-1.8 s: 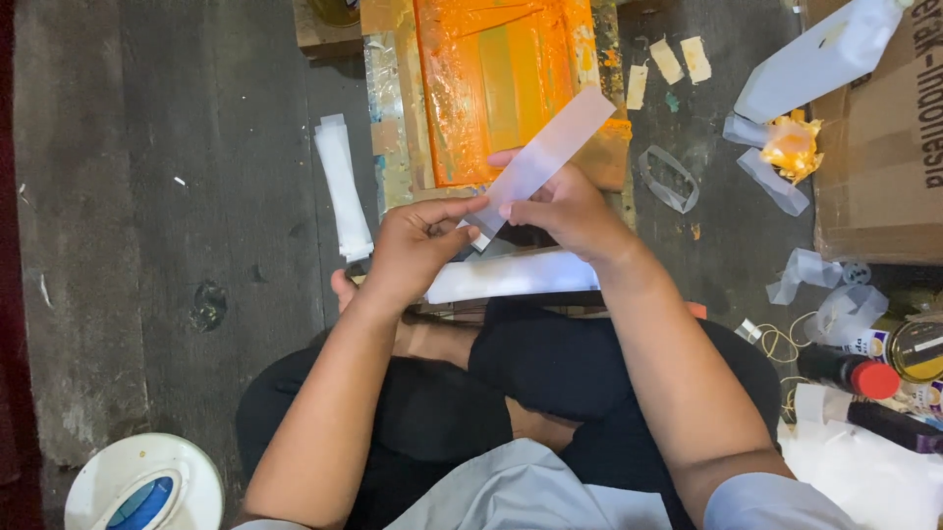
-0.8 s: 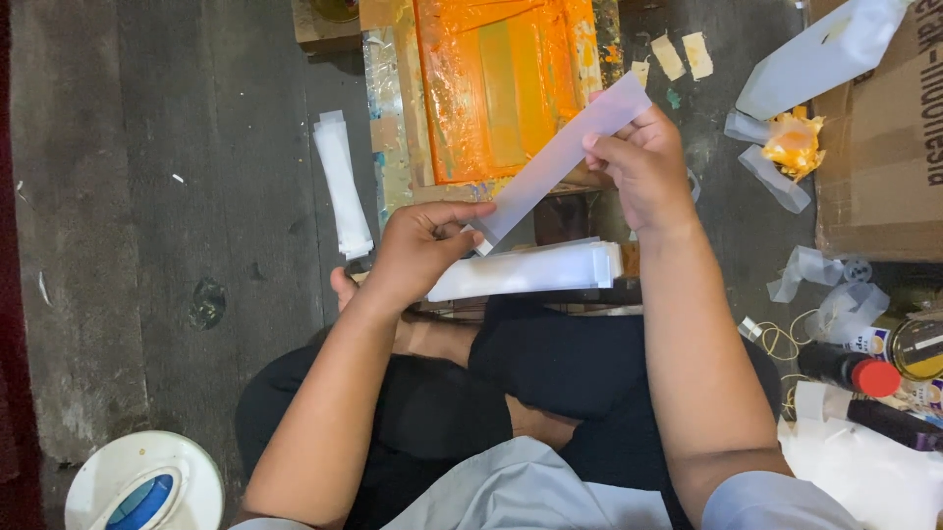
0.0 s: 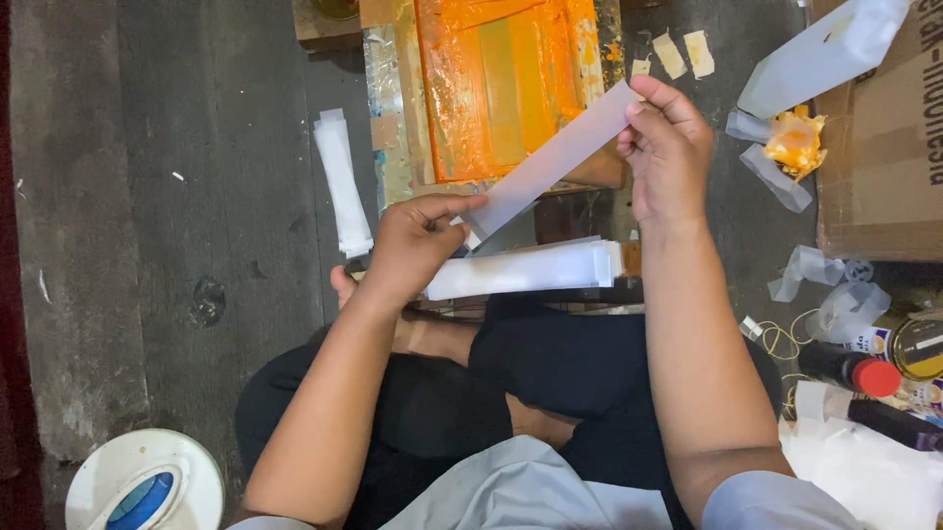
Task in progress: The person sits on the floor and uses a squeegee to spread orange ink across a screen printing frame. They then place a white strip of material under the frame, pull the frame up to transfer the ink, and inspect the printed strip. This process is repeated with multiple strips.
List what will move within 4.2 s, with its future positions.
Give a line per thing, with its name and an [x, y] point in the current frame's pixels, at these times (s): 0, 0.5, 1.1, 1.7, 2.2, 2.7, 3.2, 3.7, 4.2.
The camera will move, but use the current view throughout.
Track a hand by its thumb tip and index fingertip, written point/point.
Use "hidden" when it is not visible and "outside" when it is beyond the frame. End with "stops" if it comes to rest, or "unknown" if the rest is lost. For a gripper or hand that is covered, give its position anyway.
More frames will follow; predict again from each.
translucent white strip: [553, 162] [533, 160] [504, 156] [492, 154] [492, 157] [493, 146] [502, 145] [546, 163] [556, 176]
left hand: [465, 229]/[481, 198] [468, 211]/[468, 184] [423, 181]/[414, 157] [399, 172]/[388, 152] [398, 180]/[398, 171] [406, 171]/[401, 159] [408, 177]/[399, 156] [448, 190]/[435, 166] [464, 202]/[456, 181]
right hand: [629, 109]/[635, 82] [625, 109]/[627, 97] [604, 131]/[599, 118] [584, 148]/[585, 133] [588, 139]/[585, 130] [580, 134]/[592, 124] [599, 129]/[598, 94] [529, 165]/[527, 132] [493, 183]/[501, 153]

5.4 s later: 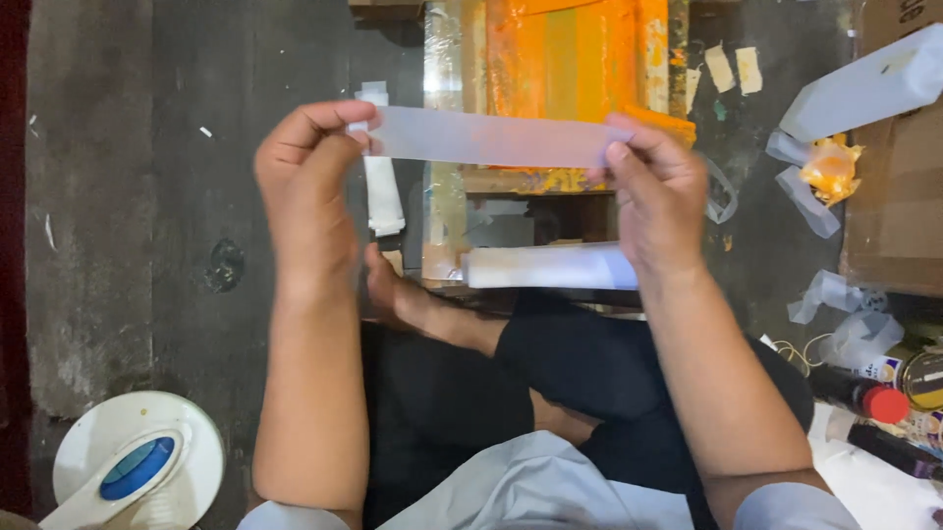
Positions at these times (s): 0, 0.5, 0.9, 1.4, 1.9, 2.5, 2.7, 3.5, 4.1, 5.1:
translucent white strip: [489, 138] [296, 77] [298, 115] [346, 152] [356, 159] [348, 148] [348, 147] hidden hidden hidden
left hand: [363, 139]/[363, 110] [239, 150]/[231, 124] [297, 186]/[292, 196] [355, 208]/[363, 218] [383, 231]/[388, 198] [383, 213]/[366, 190] [375, 194]/[370, 172] [505, 281]/[505, 238] [515, 282]/[521, 255] [521, 252]/[510, 253]

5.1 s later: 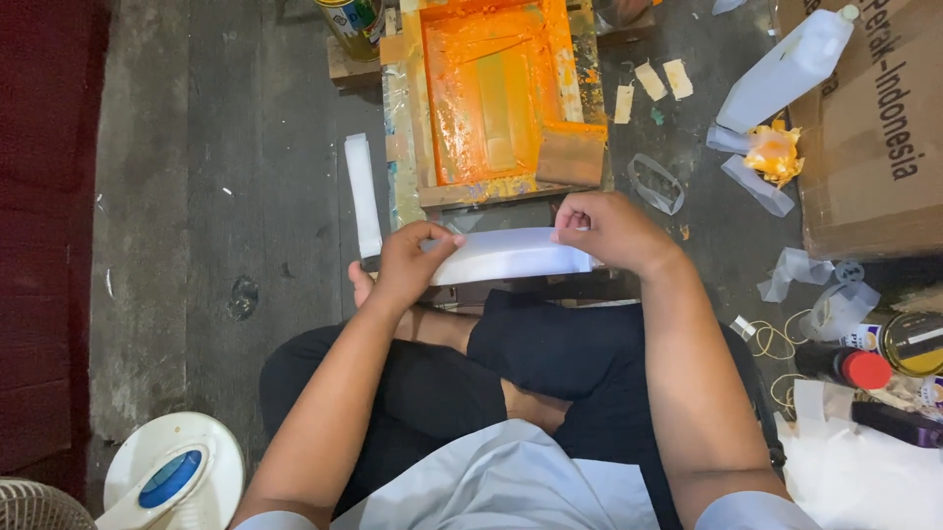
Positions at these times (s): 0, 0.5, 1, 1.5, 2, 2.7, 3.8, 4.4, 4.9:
translucent white strip: [508, 244] [493, 224] [489, 222] [481, 205] [455, 154] [498, 176] [519, 202] [514, 211] [528, 208]
left hand: [461, 239]/[453, 241] [436, 230]/[428, 218] [431, 223]/[422, 207] [416, 214]/[414, 198] [460, 217]/[482, 206] [482, 237]/[498, 237] [477, 247]/[495, 259] [467, 238]/[488, 240] [485, 253]/[495, 240]
right hand: [556, 235]/[560, 234] [554, 212]/[551, 208] [555, 207]/[549, 198] [546, 201]/[544, 192] [473, 243]/[475, 238] [478, 235]/[475, 235] [567, 161]/[559, 160] [572, 156]/[565, 148] [567, 161]/[558, 138]

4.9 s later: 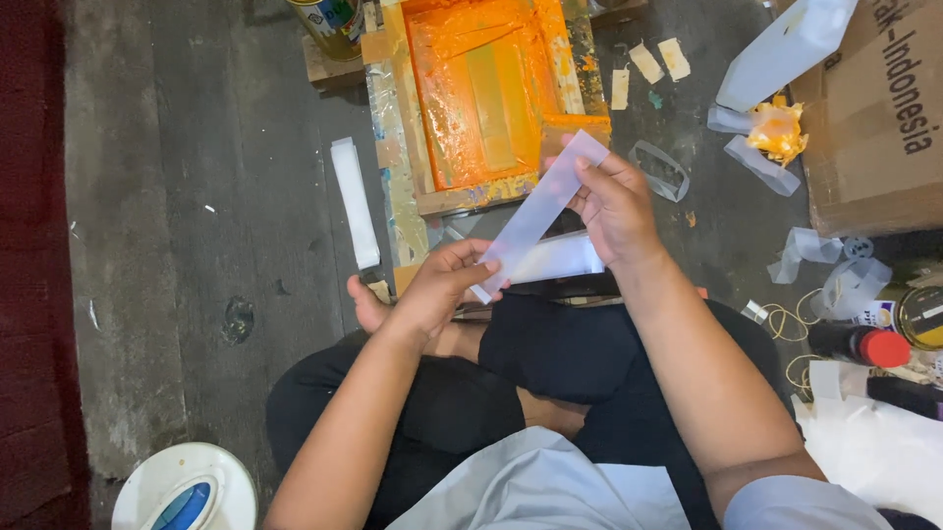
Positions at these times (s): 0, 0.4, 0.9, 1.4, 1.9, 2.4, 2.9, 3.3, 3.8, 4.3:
translucent white strip: [539, 213] [547, 216] [527, 217] [517, 220] [524, 220] [528, 215] [529, 216] [527, 220] stops
left hand: [498, 264]/[506, 249] [498, 270]/[517, 250] [484, 244]/[512, 248] [481, 235]/[506, 240] [485, 239]/[508, 240] [485, 241]/[506, 244] stops
right hand: [579, 161]/[567, 136] [591, 154]/[579, 132] [551, 182]/[546, 146] [482, 281]/[479, 202] [485, 275]/[475, 207] [502, 242]/[497, 192] [526, 209]/[530, 172] [553, 179]/[562, 150] [576, 166]/[587, 136] [616, 146]/[611, 109]

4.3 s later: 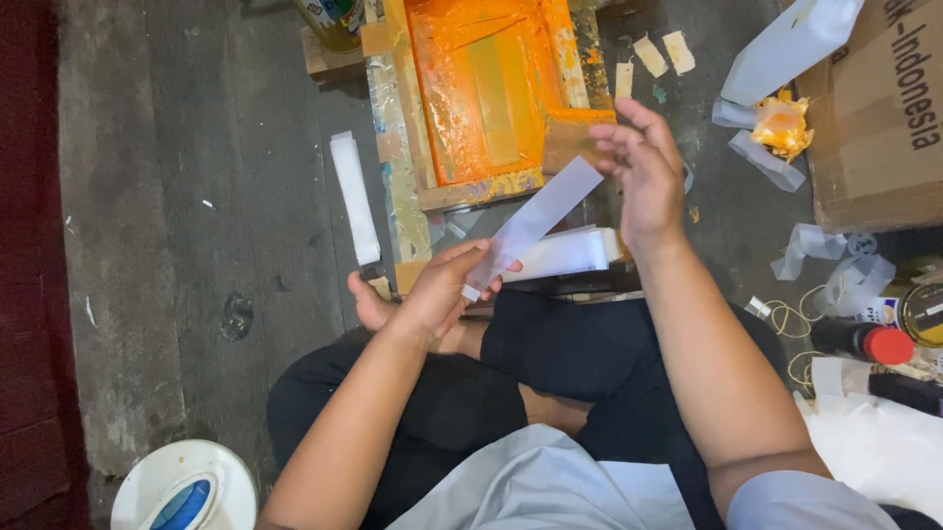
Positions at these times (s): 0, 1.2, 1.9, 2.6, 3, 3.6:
translucent white strip: [532, 224] [514, 229] [507, 233] [487, 164] [494, 143] [498, 130]
wooden screen printing frame with orange ink: [489, 84] [486, 87] [478, 39] outside outside outside
wooden squeegee: [578, 138] [575, 146] [581, 66] outside outside outside
left hand: [485, 243]/[505, 246] [473, 239]/[486, 245] [468, 239]/[488, 251] [483, 191]/[500, 180] [483, 197]/[467, 173] [516, 226]/[509, 206]
right hand: [623, 141]/[619, 104] [580, 187]/[600, 121] [577, 125]/[604, 62] outside outside outside

